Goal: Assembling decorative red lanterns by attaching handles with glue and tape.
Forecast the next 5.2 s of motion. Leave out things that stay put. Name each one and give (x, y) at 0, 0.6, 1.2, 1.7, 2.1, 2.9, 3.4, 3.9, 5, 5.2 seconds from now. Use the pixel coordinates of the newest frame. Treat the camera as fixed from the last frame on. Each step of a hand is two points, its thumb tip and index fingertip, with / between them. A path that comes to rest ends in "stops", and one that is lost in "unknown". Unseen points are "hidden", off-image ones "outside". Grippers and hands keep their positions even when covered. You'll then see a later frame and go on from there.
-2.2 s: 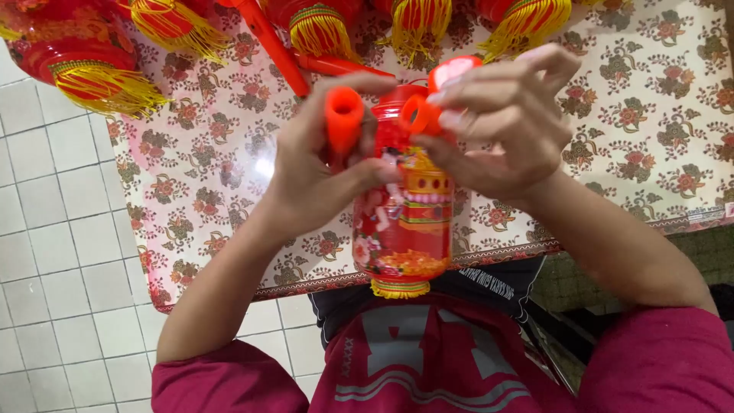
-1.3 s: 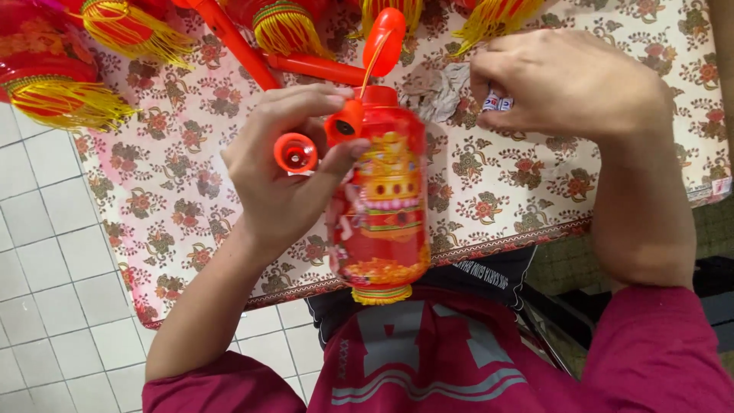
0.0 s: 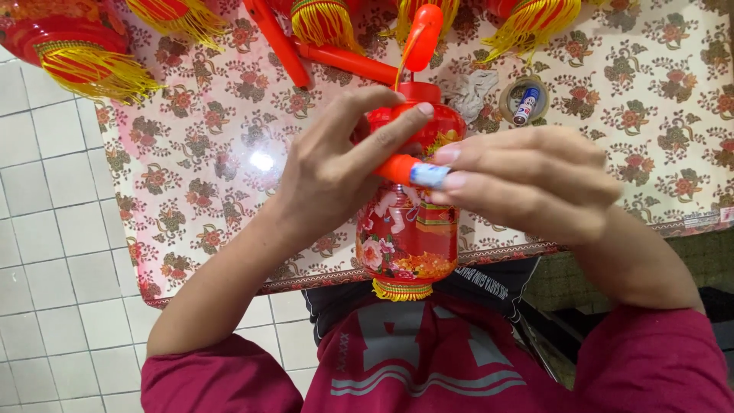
red lantern with child and flower print: (409, 209) (413, 205) (410, 206) (408, 209) (408, 211) (416, 215) (425, 213) stops
red plastic handle tube: (388, 166) (384, 175) (385, 173) (383, 166) (383, 164) (342, 145) (384, 131) (368, 138) (393, 140) (390, 137)
red plastic handle cap: hidden hidden hidden hidden hidden (413, 132) (458, 105) (425, 124) (424, 135) (423, 135)
blue and white battery: (526, 106) (526, 106) (529, 75) (437, 184) (435, 187) (325, 131) (402, 112) hidden hidden hidden
left hand: (417, 136)/(423, 107) (419, 147)/(431, 122) (417, 147)/(427, 122) (414, 140)/(423, 113) (418, 144)/(423, 109) (405, 151)/(409, 108) (404, 141)/(409, 112) (406, 157)/(383, 116) (417, 159)/(404, 130) (409, 156)/(404, 126)
right hand: (439, 197)/(448, 186) (509, 85)/(518, 96) (504, 78)/(532, 66) (446, 196)/(462, 179) (440, 201)/(457, 197) (414, 135)/(431, 118) (453, 119)/(477, 91) (429, 117)/(419, 116) (437, 139)/(424, 120) (433, 148)/(422, 120)

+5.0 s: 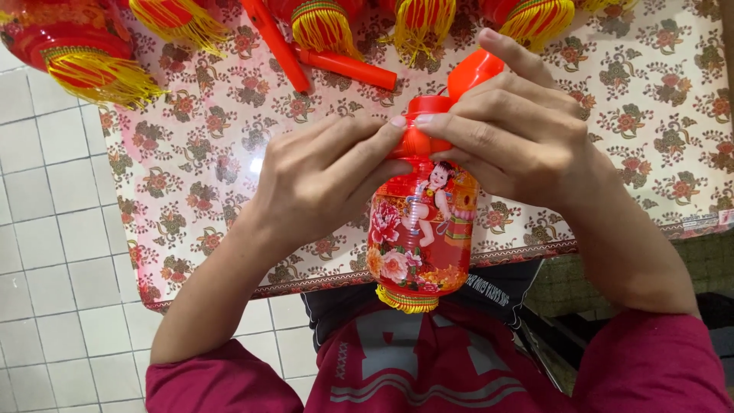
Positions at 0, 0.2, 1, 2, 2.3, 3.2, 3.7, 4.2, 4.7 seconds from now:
red lantern with child and flower print: (422, 216) (420, 215) (415, 230) (413, 224) (424, 226) (419, 223) (412, 221) (406, 222) (422, 224)
red plastic handle tube: (390, 143) (387, 141) (395, 159) (369, 133) (373, 133) (373, 128) (369, 141) (381, 144) (377, 138)
red plastic handle cap: (420, 139) (419, 139) (427, 154) (457, 127) (459, 129) (454, 119) (445, 123) (452, 135) (440, 131)
left hand: (414, 162)/(400, 133) (406, 159)/(400, 130) (418, 170)/(400, 159) (391, 149)/(363, 93) (348, 127)/(338, 138) (384, 141)/(370, 114) (380, 155)/(363, 79) (383, 121)/(367, 141) (392, 158)/(375, 124)
right hand: (433, 142)/(420, 124) (429, 151)/(418, 124) (426, 169)/(420, 135) (462, 149)/(465, 105) (456, 148)/(460, 105) (449, 139)/(451, 92) (444, 125)/(447, 107) (449, 152)/(447, 117) (431, 143)/(436, 118)

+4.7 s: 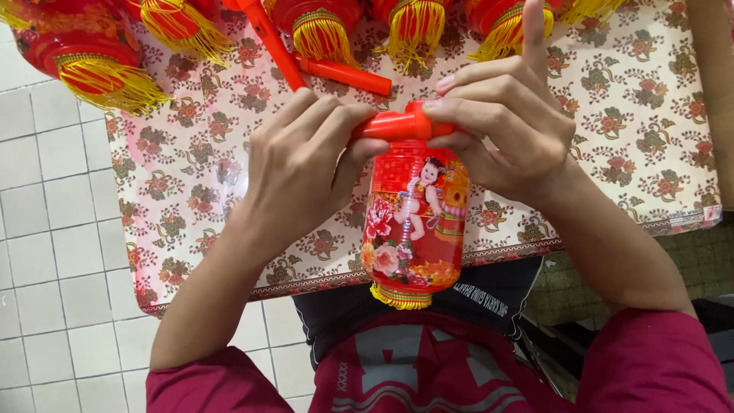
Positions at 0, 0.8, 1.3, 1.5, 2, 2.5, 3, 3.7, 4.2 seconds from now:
red lantern with child and flower print: (416, 210) (408, 201) (408, 203) (406, 206) (407, 206) (408, 207) (402, 207) (401, 211) (397, 207)
red plastic handle tube: (373, 127) (354, 93) (380, 120) (375, 126) (372, 130) (384, 133) (392, 136) (367, 137) (386, 137)
red plastic handle cap: (431, 123) (403, 79) (429, 111) (430, 117) (434, 124) (437, 130) (430, 133) (426, 135) (422, 131)
left hand: (387, 144)/(371, 116) (362, 107)/(346, 87) (393, 121)/(385, 92) (393, 119)/(404, 91) (399, 125)/(404, 104) (410, 150)/(401, 109) (404, 133)/(393, 111) (407, 144)/(383, 119) (388, 146)/(386, 116)
right hand: (423, 134)/(428, 111) (484, 112)/(475, 53) (453, 135)/(444, 76) (412, 144)/(418, 86) (436, 142)/(434, 105) (432, 148)/(443, 122) (418, 146)/(430, 124) (418, 156)/(435, 126) (417, 143)/(415, 108)

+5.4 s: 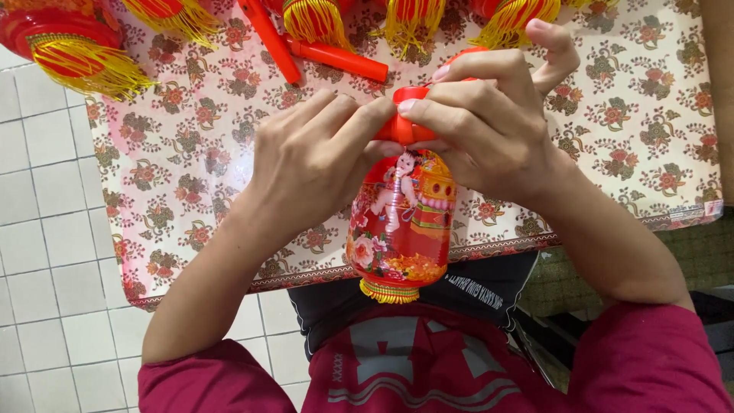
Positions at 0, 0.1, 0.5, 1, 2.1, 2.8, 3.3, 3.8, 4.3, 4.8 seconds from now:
red lantern with child and flower print: (403, 204) (401, 205) (398, 203) (396, 206) (391, 206) (395, 207) (394, 197) (396, 200) (417, 220) (411, 237)
red plastic handle tube: (384, 128) (386, 129) (372, 129) (383, 135) (372, 130) (369, 158) (361, 153) (349, 136) (469, 143) (459, 116)
red plastic handle cap: (414, 125) (412, 127) (414, 122) (407, 132) (420, 123) (404, 127) (395, 122) (385, 116) hidden hidden
blue and white battery: hidden hidden hidden hidden (391, 125) (393, 153) (530, 97) (510, 97) (521, 100) (521, 100)
left hand: (405, 140)/(388, 110) (395, 136)/(386, 109) (405, 136)/(379, 106) (381, 136)/(388, 124) (375, 125)/(374, 150) (382, 142)/(381, 127) (377, 135)/(364, 133) (388, 131)/(369, 108) (427, 104)/(452, 91) (485, 84)/(494, 109)
right hand: (402, 130)/(403, 110) (399, 128)/(400, 114) (412, 133)/(405, 104) (404, 136)/(395, 120) (419, 129)/(420, 119) (410, 184)/(414, 123) (575, 89)/(557, 66) (503, 116)/(514, 101) (461, 178)/(479, 109) (503, 152)/(511, 120)

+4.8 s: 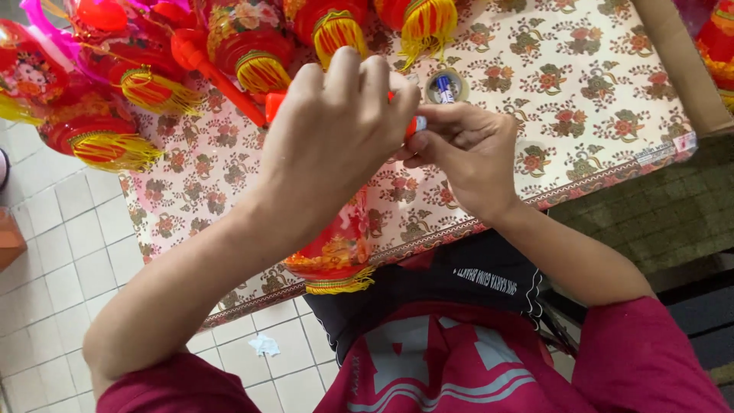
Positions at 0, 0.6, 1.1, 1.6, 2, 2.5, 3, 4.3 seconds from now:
red lantern with child and flower print: (333, 224) (371, 210) (333, 205) (330, 206) (315, 204) (318, 207) (316, 209) (307, 206)
red plastic handle tube: (344, 117) (291, 102) (272, 113) (257, 134) (259, 135) (261, 149) (282, 147) (279, 151)
red plastic handle cap: hidden (322, 82) (296, 85) (287, 110) (279, 96) (301, 137) (304, 138) (313, 139)
blue and white battery: (419, 123) (460, 90) (444, 92) hidden hidden hidden hidden hidden
left hand: (359, 87)/(367, 105) (325, 92)/(301, 73) (305, 91)/(284, 76) (291, 115)/(281, 97) (280, 132)/(257, 125) (305, 150)/(281, 110) (301, 153)/(285, 133) (298, 158)/(269, 121)
right hand: (408, 138)/(409, 109) (460, 103)/(464, 79) (445, 93)/(441, 64) (293, 131)/(300, 99) (287, 93)/(268, 91) (307, 145)/(300, 143) (308, 143)/(298, 147) (311, 157)/(318, 128)

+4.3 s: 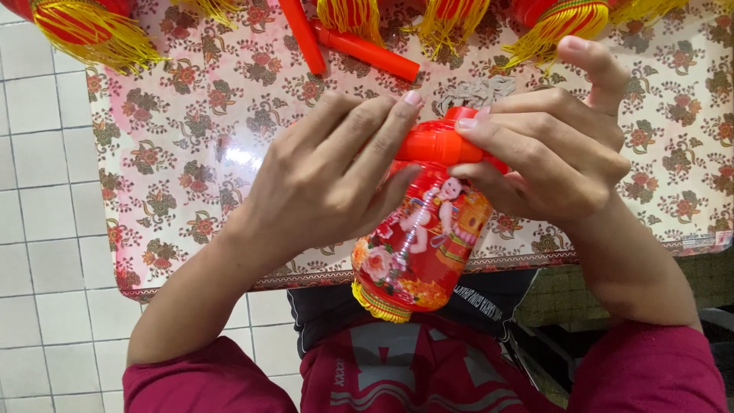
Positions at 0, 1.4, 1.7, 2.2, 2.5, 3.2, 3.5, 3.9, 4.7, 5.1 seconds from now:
red lantern with child and flower print: (422, 227) (428, 223) (439, 222) (440, 223) (440, 222) (438, 223) (439, 224) (436, 221) stops
red plastic handle tube: (408, 146) (390, 130) (401, 123) (405, 127) (401, 131) (403, 123) (401, 125) (406, 124) (409, 133) (404, 132)
red plastic handle cap: (456, 146) (461, 135) (478, 129) (482, 131) (485, 131) (485, 121) (485, 123) (485, 120) (482, 126) (476, 126)
left hand: (429, 162)/(414, 104) (398, 163)/(366, 116) (408, 148)/(385, 102) (403, 141)/(391, 101) (396, 129)/(390, 112) (403, 137)/(390, 107) (425, 160)/(401, 69) (416, 140)/(408, 102) (414, 136)/(390, 127) (417, 135)/(405, 112)
right hand: (450, 170)/(463, 132) (445, 153)/(459, 126) (467, 148)/(474, 116) (475, 149)/(478, 116) (489, 146)/(482, 113) (487, 133)/(485, 105) (487, 135)/(484, 104) (488, 129)/(487, 107) (489, 140)/(485, 108) (475, 132)/(473, 102)

